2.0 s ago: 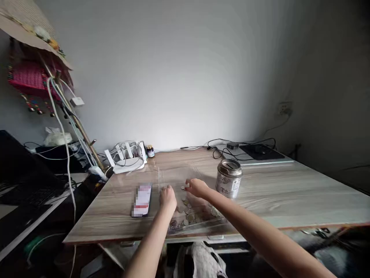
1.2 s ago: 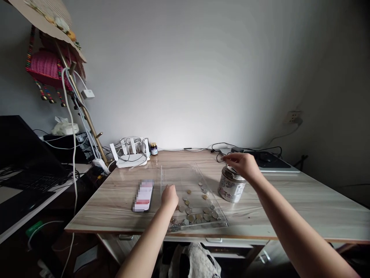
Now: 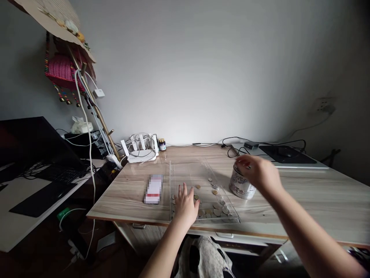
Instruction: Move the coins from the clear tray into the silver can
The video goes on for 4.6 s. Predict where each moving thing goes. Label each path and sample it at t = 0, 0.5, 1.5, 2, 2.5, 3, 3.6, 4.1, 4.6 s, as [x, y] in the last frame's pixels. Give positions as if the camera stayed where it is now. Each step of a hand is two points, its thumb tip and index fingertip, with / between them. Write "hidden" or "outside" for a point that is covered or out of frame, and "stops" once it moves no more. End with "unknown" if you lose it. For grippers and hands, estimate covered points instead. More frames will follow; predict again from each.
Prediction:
silver coin: [237, 163] [247, 162] hidden hidden hidden hidden hidden hidden hidden
left hand: [199, 200]/[195, 190] [198, 203]/[195, 196] [198, 203]/[196, 205] [202, 202]/[196, 190] [194, 213]/[189, 205] unknown
right hand: [237, 165]/[235, 163] [247, 163]/[248, 164] [226, 161]/[222, 160] [224, 169]/[221, 169] [209, 212]/[212, 207] [209, 221]/[208, 215] [208, 221]/[203, 218] [208, 214]/[209, 214] [207, 194]/[208, 198]

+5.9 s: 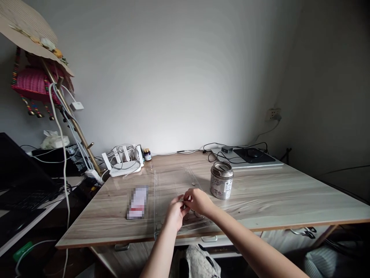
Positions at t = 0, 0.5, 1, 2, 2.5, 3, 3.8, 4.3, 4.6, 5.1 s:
silver coin: [184, 201] [221, 165] hidden hidden hidden hidden hidden hidden hidden hidden
silver coin: hidden hidden [181, 203] [220, 166] hidden hidden hidden hidden hidden hidden
silver coin: hidden hidden hidden [184, 204] [179, 202] [220, 165] hidden hidden hidden hidden
small metal coin: hidden hidden hidden hidden hidden hidden hidden [213, 164] [220, 165] hidden
left hand: [184, 202]/[184, 194] [185, 203]/[183, 194] [176, 194]/[181, 194] [178, 195]/[184, 194] [175, 193]/[182, 194] [179, 195]/[186, 194] [188, 211]/[187, 206] [187, 213]/[187, 209] [187, 207]/[188, 207] [183, 198]/[183, 194]
right hand: [186, 203]/[184, 202] [225, 165]/[224, 165] [185, 206]/[185, 205] [223, 165]/[221, 166] [183, 208]/[182, 209] [222, 164]/[220, 163] [194, 206]/[194, 204] [212, 167]/[210, 167] [223, 165]/[221, 164] [193, 183]/[193, 187]

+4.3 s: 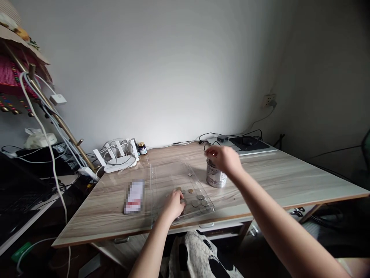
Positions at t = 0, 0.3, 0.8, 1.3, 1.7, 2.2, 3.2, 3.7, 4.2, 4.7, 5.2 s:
small metal coin: [208, 154] [215, 155] hidden hidden hidden hidden hidden hidden hidden hidden hidden
silver coin: hidden hidden [185, 178] [212, 151] hidden hidden hidden hidden hidden hidden hidden
silver coin: hidden hidden hidden [176, 193] [175, 196] [215, 157] hidden hidden hidden hidden hidden
silver coin: [190, 175] [190, 175] [190, 175] [190, 175] [190, 175] [190, 175] [189, 175] [213, 153] hidden hidden hidden
silver coin: hidden hidden hidden hidden hidden hidden hidden hidden hidden [186, 186] [212, 152]
left hand: [183, 204]/[183, 201] [183, 199]/[184, 198] [179, 190]/[179, 187] [170, 189]/[177, 186] [168, 186]/[175, 189] [168, 187]/[177, 184] [166, 187]/[174, 185] [170, 188]/[175, 186] [176, 194]/[175, 190] [176, 195]/[176, 189] [174, 193]/[177, 197]
right hand: [207, 158]/[205, 158] [218, 155]/[216, 155] [188, 175]/[188, 179] [212, 155]/[211, 155] [178, 197]/[178, 199] [218, 155]/[219, 156] [190, 175]/[189, 172] [210, 156]/[209, 156] [189, 184]/[188, 184] [190, 184]/[188, 184] [211, 158]/[209, 156]

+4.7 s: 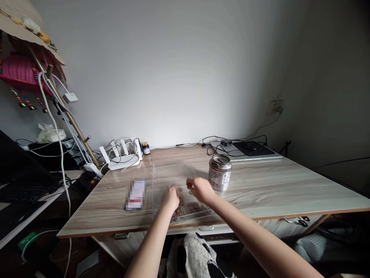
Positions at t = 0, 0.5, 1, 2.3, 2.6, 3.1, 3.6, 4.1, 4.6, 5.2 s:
silver coin: [188, 186] [217, 154] hidden hidden hidden hidden hidden hidden hidden hidden
brass coin: hidden [192, 192] hidden [191, 192] [215, 155] hidden hidden hidden hidden hidden
small metal coin: hidden hidden hidden hidden hidden [187, 179] [219, 158] hidden hidden hidden
small metal coin: hidden hidden hidden hidden hidden hidden hidden hidden [182, 199] [219, 156]
left hand: [178, 194]/[178, 188] [177, 192]/[179, 196] [175, 193]/[174, 192] [172, 191]/[174, 192] [174, 192]/[176, 196] [188, 181]/[190, 182] [174, 196]/[174, 190] [174, 206]/[175, 201] [178, 202]/[179, 198] [176, 200]/[178, 199]
right hand: [192, 184]/[191, 184] [215, 159]/[213, 157] [184, 198]/[182, 197] [193, 191]/[192, 190] [215, 156]/[215, 157] [192, 179]/[189, 178] [219, 157]/[223, 158] [188, 205]/[185, 200] [186, 199]/[183, 198] [219, 157]/[218, 157]

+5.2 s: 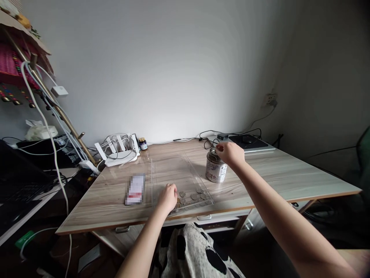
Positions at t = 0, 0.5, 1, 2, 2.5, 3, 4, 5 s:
silver coin: hidden hidden hidden [177, 185] [219, 151] hidden hidden hidden
left hand: [175, 194]/[177, 193] [175, 196]/[174, 193] [173, 198]/[174, 195] [177, 184]/[173, 179] [174, 189]/[174, 183] [174, 189]/[173, 187] [174, 192]/[174, 190] [171, 192]/[174, 191]
right hand: [216, 151]/[215, 151] [185, 197]/[184, 194] [193, 202]/[190, 201] [188, 181]/[186, 176] [220, 151]/[219, 151] [200, 186]/[199, 185] [190, 204]/[187, 201] [201, 199]/[198, 198]

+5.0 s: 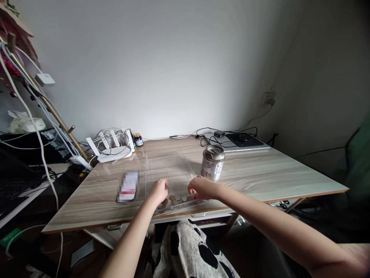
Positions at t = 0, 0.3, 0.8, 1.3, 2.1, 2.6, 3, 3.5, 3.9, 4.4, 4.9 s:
small metal coin: hidden [191, 193] [214, 147] hidden hidden hidden hidden hidden hidden hidden hidden
small metal coin: hidden hidden [165, 185] [181, 173] hidden hidden hidden hidden hidden hidden hidden
small metal coin: hidden hidden hidden hidden hidden [177, 197] [213, 146] hidden hidden hidden hidden
dark metal coin: hidden hidden hidden hidden hidden hidden hidden [177, 178] [182, 179] [213, 149] hidden
left hand: [165, 189]/[168, 187] [165, 188]/[169, 187] [166, 187]/[168, 187] [185, 174]/[181, 168] [172, 197]/[174, 195] [168, 196]/[170, 195] [169, 194]/[171, 198] [176, 179]/[176, 179] [178, 181]/[180, 182] [167, 203]/[170, 199] [165, 202]/[168, 193]
right hand: [196, 196]/[193, 195] [196, 198]/[195, 198] [218, 147]/[215, 147] [184, 176]/[185, 177] [195, 170]/[193, 168] [180, 199]/[178, 196] [214, 146]/[213, 146] [185, 170]/[182, 168] [190, 174]/[185, 176] [215, 149]/[213, 149] [182, 198]/[177, 196]

